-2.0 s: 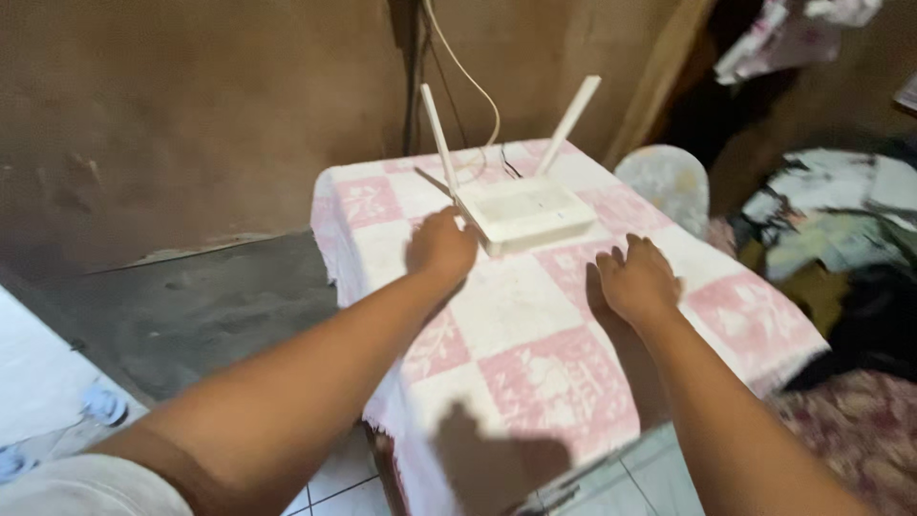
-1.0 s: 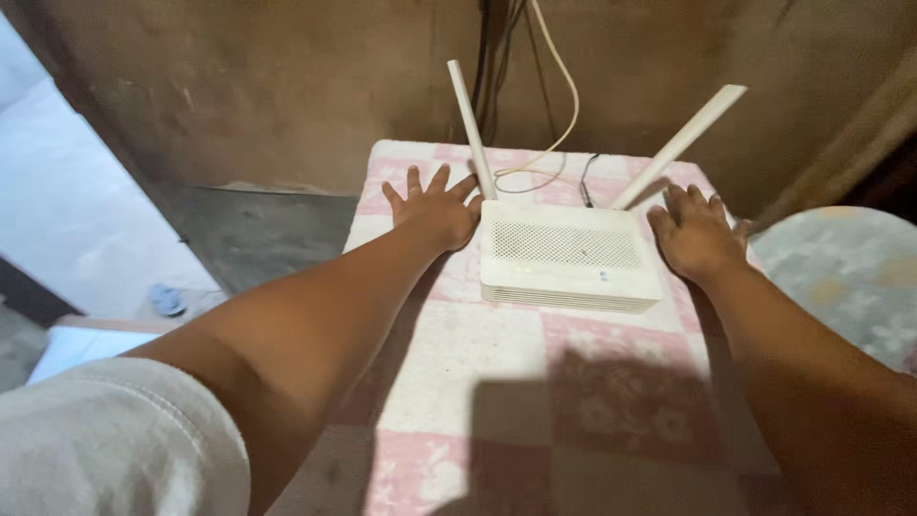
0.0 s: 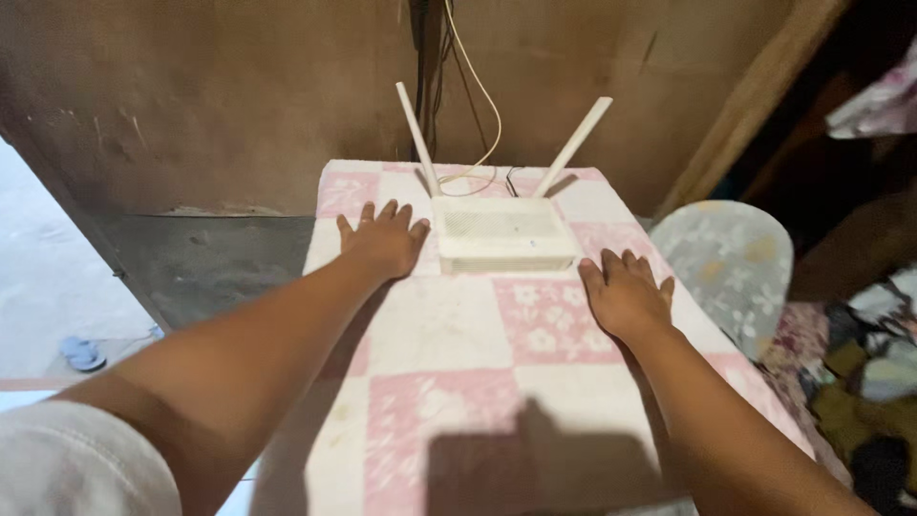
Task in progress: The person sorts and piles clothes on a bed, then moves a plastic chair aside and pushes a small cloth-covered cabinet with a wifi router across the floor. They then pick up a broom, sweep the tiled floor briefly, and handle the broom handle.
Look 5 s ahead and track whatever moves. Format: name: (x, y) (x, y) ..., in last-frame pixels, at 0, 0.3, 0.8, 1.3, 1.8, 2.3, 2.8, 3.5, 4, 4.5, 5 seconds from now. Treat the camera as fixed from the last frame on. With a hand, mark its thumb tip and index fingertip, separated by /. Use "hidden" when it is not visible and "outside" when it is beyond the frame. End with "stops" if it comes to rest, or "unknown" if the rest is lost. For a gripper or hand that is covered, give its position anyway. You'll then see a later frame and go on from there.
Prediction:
left hand: (423, 226)/(406, 206) (413, 296)/(402, 256) (379, 445)/(382, 378) (394, 455)/(400, 398) outside/(417, 466) outside (688, 437)/(667, 389) (685, 311)/(631, 272) (675, 313)/(611, 279) (668, 311)/(611, 275) (644, 313)/(590, 288)
right hand: (586, 266)/(607, 254) (610, 344)/(644, 322) (698, 445)/(745, 436) (729, 427)/(772, 413) outside/(792, 489) (791, 474)/(774, 443) (822, 422)/(787, 414) (649, 253)/(641, 235) (566, 235)/(561, 207) (560, 228)/(549, 201) (560, 244)/(549, 204)

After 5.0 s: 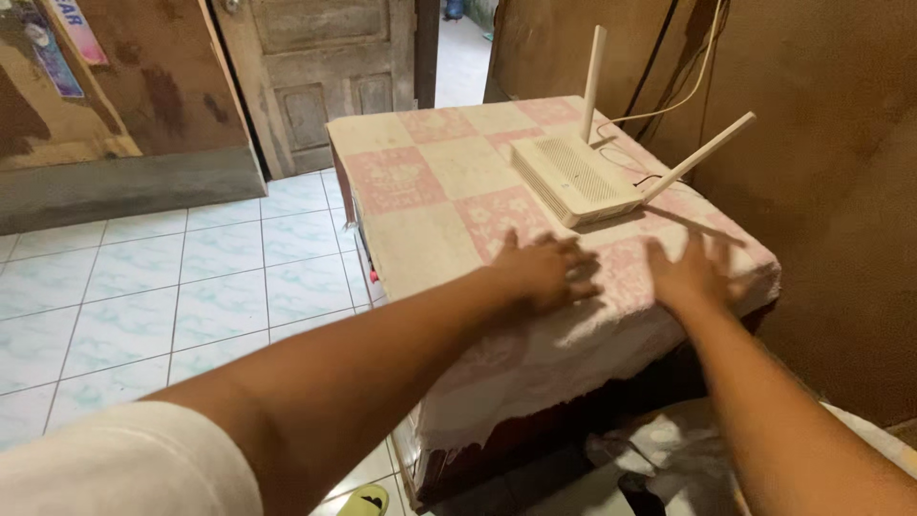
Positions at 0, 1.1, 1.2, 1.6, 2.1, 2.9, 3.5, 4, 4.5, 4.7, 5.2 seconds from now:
left hand: (603, 304)/(603, 265) (433, 230)/(424, 204) (400, 216)/(385, 191) (340, 244)/(321, 222) (184, 263)/(154, 248) outside outside outside outside outside outside
right hand: (645, 241)/(696, 225) (480, 238)/(525, 212) (450, 235)/(485, 207) (330, 206)/(357, 179) (189, 249)/(205, 243) outside outside outside outside outside outside

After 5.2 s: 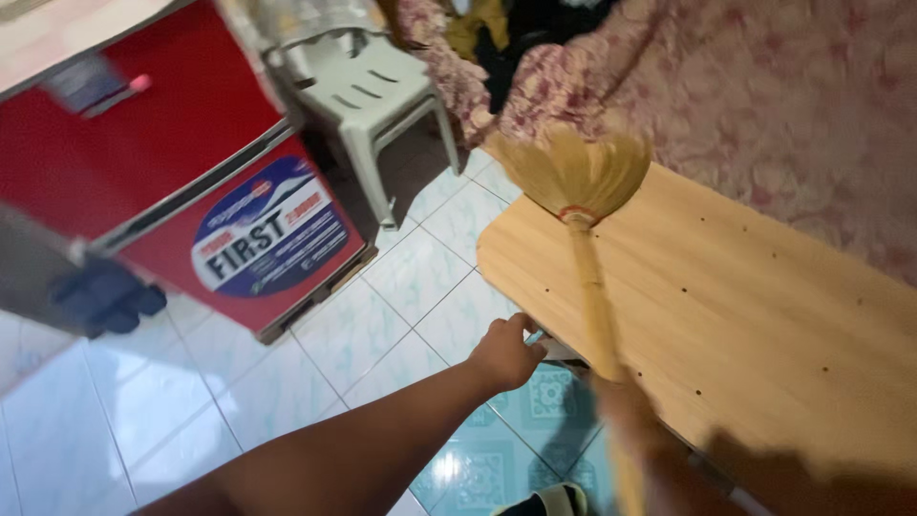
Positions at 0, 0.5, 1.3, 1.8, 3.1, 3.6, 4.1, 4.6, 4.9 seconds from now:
straw broom with red binding: (587, 265) (662, 316) (445, 426) outside outside outside (109, 396) (100, 459) outside
left hand: (542, 348)/(527, 328) (527, 463)/(514, 460) outside outside outside outside outside outside outside
right hand: (580, 374)/(587, 372) (621, 437)/(613, 452) outside outside outside outside (113, 458)/(124, 464) (28, 484)/(24, 502) outside

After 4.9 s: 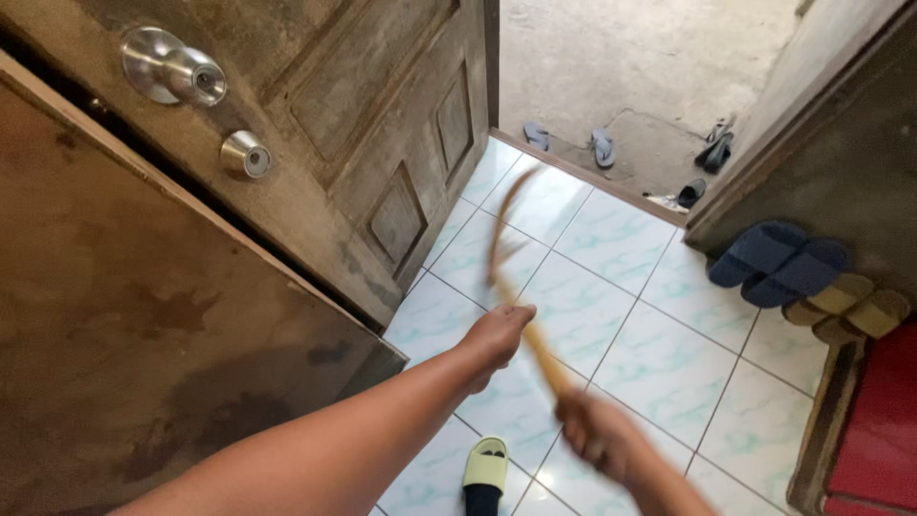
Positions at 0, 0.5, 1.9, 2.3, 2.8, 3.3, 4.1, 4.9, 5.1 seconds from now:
straw broom with red binding: (512, 301) (732, 224) outside outside outside outside outside outside outside
left hand: (534, 308)/(532, 318) (543, 319)/(540, 328) outside outside outside outside outside outside outside
right hand: (572, 397)/(567, 417) (681, 322)/(677, 335) outside outside outside outside outside outside outside

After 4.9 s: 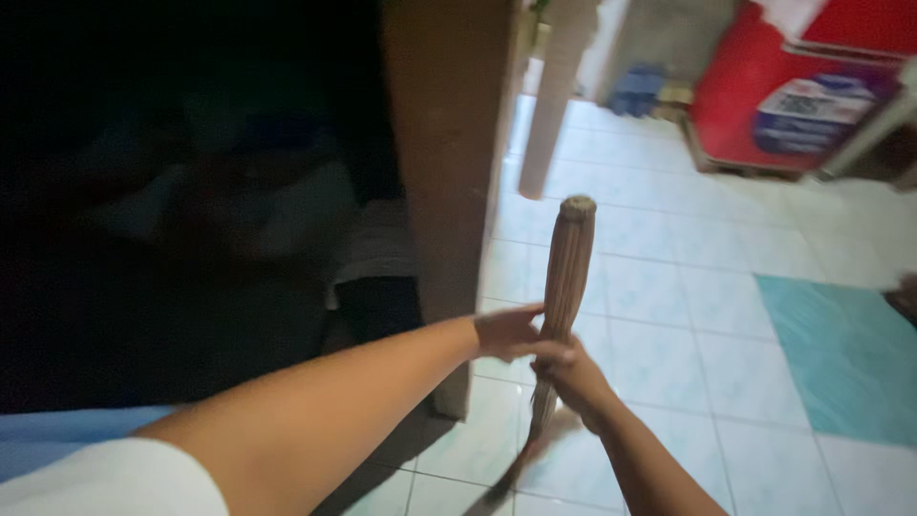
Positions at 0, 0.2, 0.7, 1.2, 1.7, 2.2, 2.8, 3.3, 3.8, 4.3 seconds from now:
straw broom with red binding: (545, 394) (578, 341) (576, 277) (645, 314) (615, 347) (714, 440) (679, 331) (638, 460) (621, 336) (579, 325)
left hand: (570, 361)/(576, 329) (590, 331)/(585, 310) (565, 300)/(581, 285) (594, 321)/(620, 287) (593, 324)/(597, 302) (600, 328)/(601, 307) (598, 331)/(599, 308) (614, 371)/(612, 353) (580, 414)/(651, 391) (567, 395)/(592, 406)
right hand: (536, 361)/(542, 335) (566, 329)/(577, 315) (600, 267)/(566, 278) (639, 320)/(628, 327) (628, 355)/(614, 360) (648, 441)/(643, 447) (662, 431)/(659, 432) (632, 471)/(620, 477) (618, 418)/(599, 417) (604, 408)/(575, 404)

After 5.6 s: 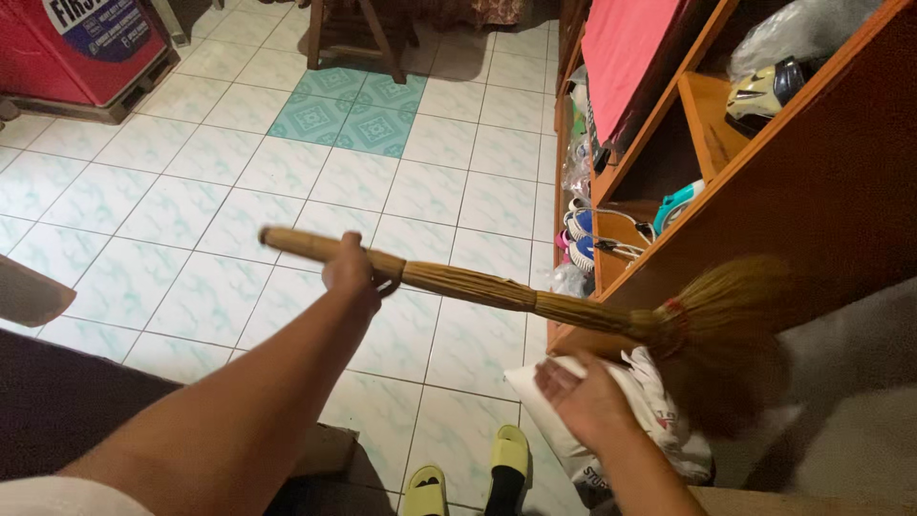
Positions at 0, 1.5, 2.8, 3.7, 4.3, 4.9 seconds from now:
straw broom with red binding: (566, 308) (524, 287) (538, 309) (440, 232) (539, 265) (620, 316)
left hand: (356, 232)/(360, 250) (509, 318)/(513, 252) (479, 328)/(472, 324) (475, 272)/(479, 289) (517, 368)/(507, 329) (497, 391)/(489, 340)
right hand: (582, 352)/(571, 352) (515, 304)/(510, 310) (518, 358)/(508, 373) (544, 380)/(550, 360) (583, 317)/(601, 291) (639, 289)/(622, 300)

